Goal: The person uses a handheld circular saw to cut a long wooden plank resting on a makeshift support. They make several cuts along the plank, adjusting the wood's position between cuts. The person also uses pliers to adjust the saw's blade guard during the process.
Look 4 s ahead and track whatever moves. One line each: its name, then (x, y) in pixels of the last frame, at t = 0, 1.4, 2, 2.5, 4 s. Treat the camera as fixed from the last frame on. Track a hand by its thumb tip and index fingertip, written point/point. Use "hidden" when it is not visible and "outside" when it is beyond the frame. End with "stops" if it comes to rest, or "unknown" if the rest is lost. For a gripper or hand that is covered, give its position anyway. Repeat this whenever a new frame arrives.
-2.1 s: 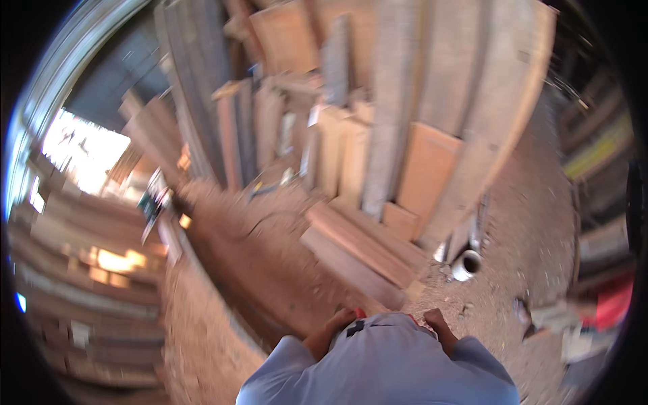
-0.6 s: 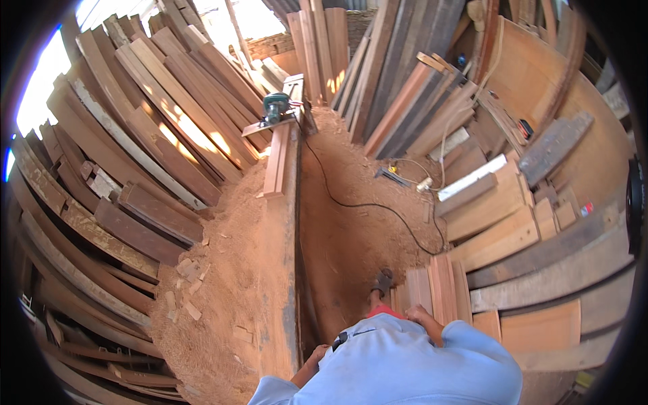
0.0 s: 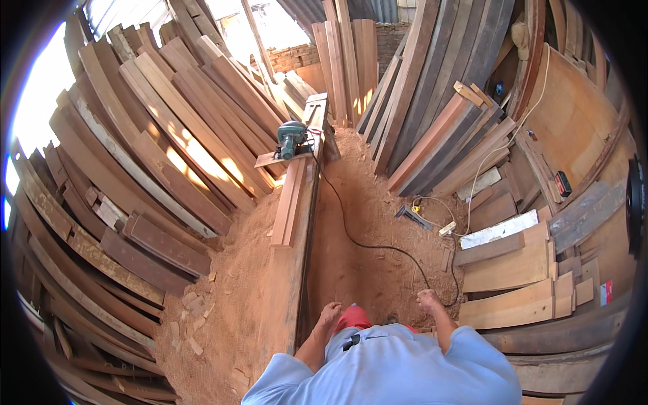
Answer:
left hand: (341, 306)/(343, 304) (303, 164)/(290, 169) (291, 146)/(283, 156) (296, 146)/(287, 152) (293, 147)/(289, 152)
right hand: (418, 295)/(417, 301) (397, 199)/(399, 202) (344, 144)/(346, 144) (325, 143)/(324, 140) (345, 129)/(340, 130)

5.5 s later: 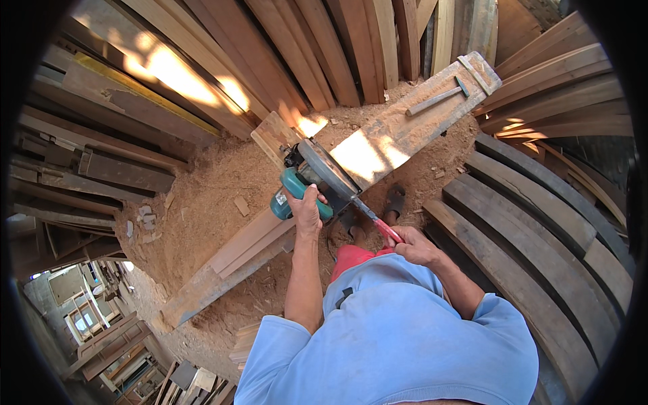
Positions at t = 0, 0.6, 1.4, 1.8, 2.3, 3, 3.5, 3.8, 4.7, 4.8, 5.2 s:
teal circular saw: (312, 185) (312, 184) (311, 184) (310, 184) (305, 182) (308, 181) (308, 176) (317, 176) (362, 168) (359, 169) (355, 173)
red-handled pliers: (379, 223) (378, 222) (405, 171) (396, 141) (389, 143) stops
black power cord: hidden hidden hidden hidden hidden (317, 284) (324, 294) (322, 284) (329, 238) (327, 239) (325, 248)
left hand: (313, 185)/(300, 178) (313, 187)/(301, 180) (314, 186)/(298, 176) (318, 191)/(297, 181) (327, 201)/(301, 187) (333, 213)/(339, 214) (292, 249)/(291, 254) (301, 232)/(295, 237) (300, 237)/(305, 236) (299, 238)/(304, 238) (297, 241)/(302, 241)
right hand: (394, 249)/(393, 247) (389, 252)/(389, 250) (415, 192)/(411, 188) (399, 169)/(402, 154) (312, 195)/(309, 171) (307, 192)/(310, 183) (306, 188)/(309, 179) (319, 189)/(322, 180) (365, 181)/(365, 167) (361, 182)/(363, 167) (358, 185)/(363, 167)

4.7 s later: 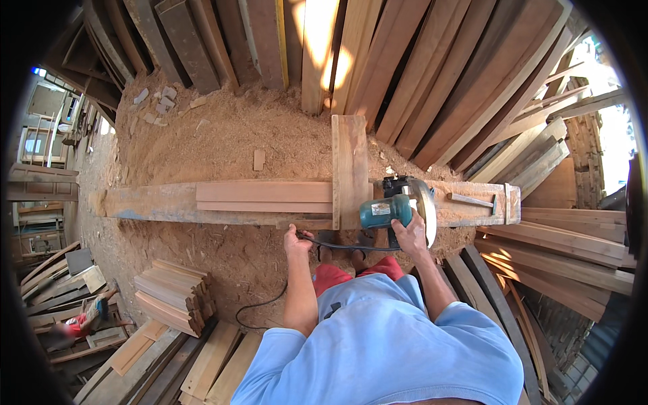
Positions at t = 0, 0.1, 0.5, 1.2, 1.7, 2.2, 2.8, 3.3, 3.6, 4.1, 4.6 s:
teal circular saw: (399, 210) (396, 209) (388, 210) (388, 208) (391, 211) (391, 211) (391, 211) (391, 211) (391, 211) (397, 204) (400, 191)
black power cord: (314, 242) (311, 242) (306, 248) (294, 259) (298, 269) (285, 251) (243, 273) (244, 272) (273, 259) (269, 264) (262, 265)
left hand: (290, 223)/(295, 226) (288, 224)/(293, 227) (287, 225)/(290, 229) (274, 244)/(277, 244) (282, 261)/(281, 254) (286, 286)/(313, 271) (244, 300)/(243, 291) (251, 317)/(253, 315) (267, 321)/(270, 324) (294, 269)/(294, 264) (333, 328)/(338, 329)
right hand: (395, 221)/(401, 210) (391, 220)/(398, 209) (386, 220)/(396, 209) (385, 221)/(395, 206) (349, 230)/(352, 220) (288, 272)/(288, 274) (286, 281)/(291, 285) (248, 295)/(251, 290) (296, 241)/(298, 228) (399, 218)/(413, 200) (407, 202)/(407, 199)

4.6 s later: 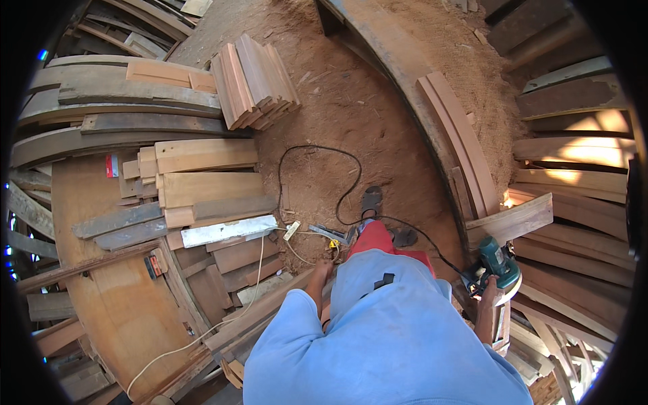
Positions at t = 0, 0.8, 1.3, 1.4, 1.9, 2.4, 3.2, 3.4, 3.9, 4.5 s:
teal circular saw: (498, 265) (493, 270) (489, 268) (488, 268) (492, 267) (478, 287) (471, 285) (472, 280) (476, 277) (473, 254)
left hand: (334, 263)/(335, 267) (341, 233)/(339, 234) (382, 203)/(380, 186) (408, 194)/(418, 170) (444, 200)/(468, 206) (447, 196)/(462, 206) (450, 190)/(472, 204) (450, 192)/(471, 203) (451, 191)/(467, 202) (469, 204)/(480, 207)
right hand: (491, 275)/(493, 274) (486, 275)/(487, 276) (481, 274)/(482, 276) (481, 272)/(482, 276) (486, 267)/(490, 266) (475, 288)/(476, 288) (462, 284)/(467, 285) (463, 279)/(469, 280) (466, 277)/(471, 276) (466, 253)/(469, 255)

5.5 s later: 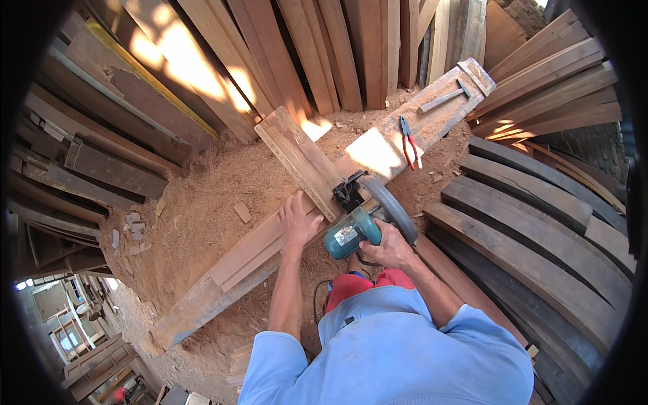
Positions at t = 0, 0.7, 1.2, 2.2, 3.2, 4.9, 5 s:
left hand: (321, 220)/(304, 195) (314, 241)/(320, 218) (313, 242)/(320, 218) (312, 243)/(321, 218) (313, 243)/(309, 211) (314, 241)/(295, 206) (314, 240)/(295, 206)
right hand: (363, 245)/(365, 231) (373, 243)/(374, 233) (377, 243)/(380, 233) (372, 241)/(376, 231) (371, 238)/(375, 226) (378, 233)/(378, 221) (378, 233)/(378, 221)

